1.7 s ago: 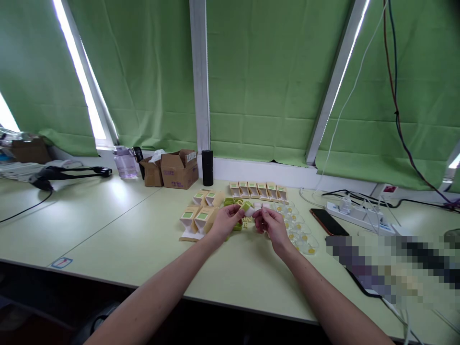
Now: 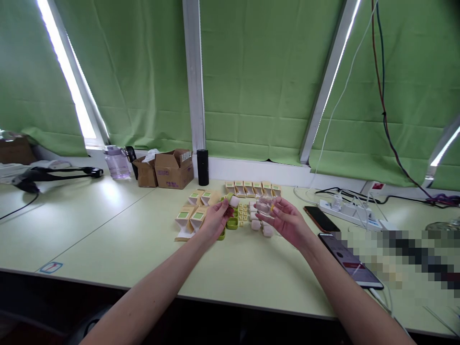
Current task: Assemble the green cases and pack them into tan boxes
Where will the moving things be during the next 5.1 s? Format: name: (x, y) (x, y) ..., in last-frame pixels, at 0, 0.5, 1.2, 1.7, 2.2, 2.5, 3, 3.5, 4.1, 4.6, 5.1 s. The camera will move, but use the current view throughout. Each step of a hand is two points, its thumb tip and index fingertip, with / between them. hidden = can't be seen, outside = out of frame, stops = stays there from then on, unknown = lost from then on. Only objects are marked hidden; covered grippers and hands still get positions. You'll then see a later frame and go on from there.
green lid with white insert: (231, 200) (230, 199) (231, 200) (235, 204) (237, 205) (239, 206) (240, 207) (240, 210) (241, 211) (243, 210) (245, 208)
clear plastic case with yellow sticker: (267, 207) (255, 207) (244, 215) (243, 218) (243, 218) (243, 218) (244, 217) (243, 218) (241, 219) (243, 218) (245, 215)
left hand: (227, 199)/(231, 204) (225, 198)/(230, 203) (227, 199)/(230, 203) (232, 202)/(236, 207) (236, 205)/(238, 209) (238, 206)/(239, 209) (240, 207)/(240, 211) (240, 210)/(240, 210) (240, 211)/(240, 208) (239, 210)/(239, 205) (246, 218)/(241, 203)
right hand: (274, 209)/(275, 208) (262, 202)/(259, 198) (240, 219)/(250, 205) (246, 210)/(252, 206) (246, 210)/(252, 206) (246, 210)/(253, 206) (246, 210)/(252, 206) (243, 216)/(246, 206) (241, 218)/(242, 206) (244, 215)/(245, 205) (247, 212)/(247, 203)

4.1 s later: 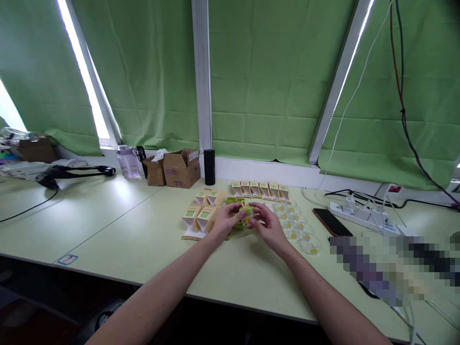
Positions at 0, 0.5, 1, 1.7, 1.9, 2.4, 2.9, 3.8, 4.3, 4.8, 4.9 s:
green lid with white insert: (248, 211) (250, 210) (252, 208) (259, 204) (260, 204) (254, 205) (251, 210) (252, 220) (253, 231) (254, 235) (254, 235)
clear plastic case with yellow sticker: (248, 219) (250, 218) (252, 215) (259, 210) (261, 210) (257, 210) (255, 215) (253, 225) (253, 237) (255, 242) (254, 241)
left hand: (247, 211)/(247, 208) (247, 210)/(246, 204) (253, 218)/(248, 203) (249, 213)/(247, 202) (248, 213)/(247, 203) (250, 214)/(248, 202) (253, 221)/(251, 202) (249, 228)/(255, 213) (253, 242)/(254, 228) (254, 248)/(253, 233) (254, 248)/(253, 233)
right hand: (248, 219)/(249, 206) (251, 215)/(252, 205) (254, 212)/(255, 203) (265, 208)/(263, 202) (265, 208)/(262, 204) (262, 209)/(263, 200) (252, 218)/(261, 199) (271, 206)/(273, 199) stops

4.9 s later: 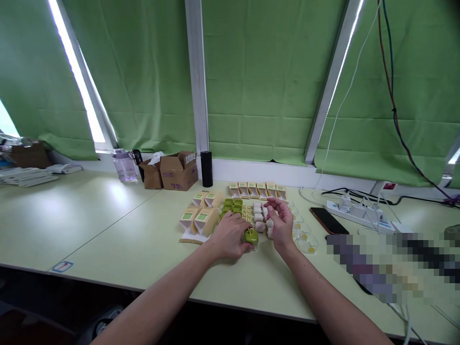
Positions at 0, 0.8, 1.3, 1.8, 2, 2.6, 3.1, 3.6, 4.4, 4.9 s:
small tan box with green label: (233, 190) (233, 190) (234, 188) (234, 185) (233, 178) (263, 189) (263, 193) (257, 211) (242, 207) (241, 194)
left hand: (252, 250)/(251, 234) (231, 201)/(233, 194) (237, 202)/(234, 199) (234, 195)/(232, 194) (231, 191)/(232, 186) (239, 227)/(251, 203) (245, 209)/(245, 192) (237, 211)/(242, 205) (241, 216)/(235, 199) (237, 206)/(235, 195)
right hand: (268, 205)/(268, 200) (270, 204)/(269, 199) (270, 204)/(269, 199) (270, 203)/(269, 199) (269, 203)/(269, 199) (253, 203)/(254, 199) (255, 208)/(264, 194) (255, 214)/(258, 195) (265, 214)/(264, 199) (262, 217)/(260, 201)

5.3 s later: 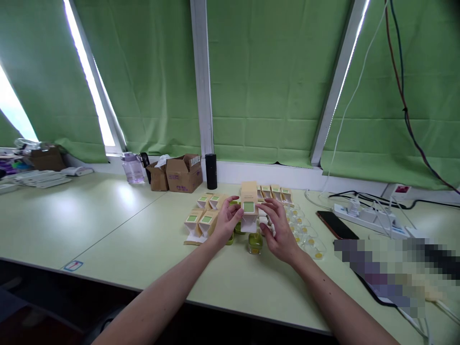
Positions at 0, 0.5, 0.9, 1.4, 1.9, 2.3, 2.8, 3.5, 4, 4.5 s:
small tan box with green label: (249, 203) (254, 208) (256, 209) (253, 211) (254, 211) (256, 211) (255, 210) (258, 210) (257, 209) (255, 207)
left hand: (244, 209)/(239, 199) (247, 212)/(243, 203) (251, 222)/(250, 204) (249, 218)/(249, 204) (250, 217)/(250, 205) (252, 219)/(252, 207) (251, 219)/(251, 208) (249, 227)/(254, 204) (259, 234)/(252, 200) (254, 225)/(249, 201)

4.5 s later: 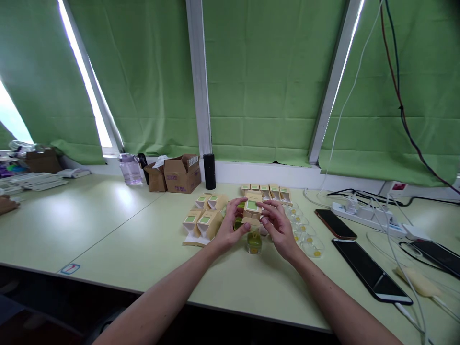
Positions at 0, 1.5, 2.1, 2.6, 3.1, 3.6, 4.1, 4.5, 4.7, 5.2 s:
green lid with white insert: (254, 239) (254, 239) (254, 239) (254, 239) (254, 239) (254, 239) (254, 239) (255, 238) (262, 236) (267, 236)
clear plastic case with yellow sticker: (254, 247) (254, 247) (254, 247) (254, 247) (254, 247) (254, 247) (254, 247) (255, 247) (261, 245) (265, 245)
small tan box with green label: (252, 207) (251, 205) (252, 204) (251, 204) (253, 200) (250, 200) (244, 203) (241, 207) (246, 213) (251, 237)
left hand: (251, 225)/(247, 200) (248, 221)/(244, 204) (252, 221)/(250, 204) (250, 218)/(250, 207) (246, 216)/(248, 203) (245, 213)/(243, 198) (243, 209)/(237, 196) (242, 214)/(238, 200) (245, 221)/(242, 206) (245, 249)/(246, 223)
right hand: (263, 217)/(257, 204) (255, 224)/(253, 209) (257, 221)/(255, 208) (257, 219)/(254, 211) (256, 220)/(253, 208) (259, 221)/(261, 198) (260, 222)/(254, 212) (257, 245)/(256, 237) (263, 244)/(262, 236) (268, 246)/(266, 236)

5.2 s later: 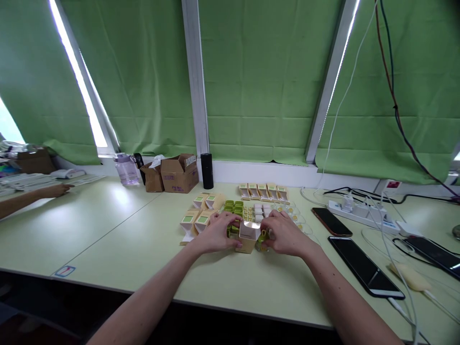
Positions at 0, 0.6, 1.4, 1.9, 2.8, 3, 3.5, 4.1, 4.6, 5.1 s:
green lid with white insert: (264, 236) (262, 236) (262, 236) (263, 226) (254, 215) (252, 217) (249, 228) (246, 233) (245, 236) (245, 237)
clear plastic case with yellow sticker: (262, 244) (262, 244) (261, 244) (262, 233) (250, 222) (249, 225) (248, 236) hidden hidden hidden
left hand: (242, 249)/(243, 223) (239, 232)/(246, 226) (232, 229)/(240, 211) (232, 230)/(240, 211) (236, 231)/(244, 212) stops
right hand: (265, 245)/(263, 236) (265, 244)/(262, 235) (267, 245)/(262, 235) (266, 233)/(262, 224) (255, 222)/(250, 212) (255, 224)/(249, 215) (253, 236)/(251, 228) (251, 231)/(248, 234) (248, 231)/(246, 234) (249, 233)/(247, 238)

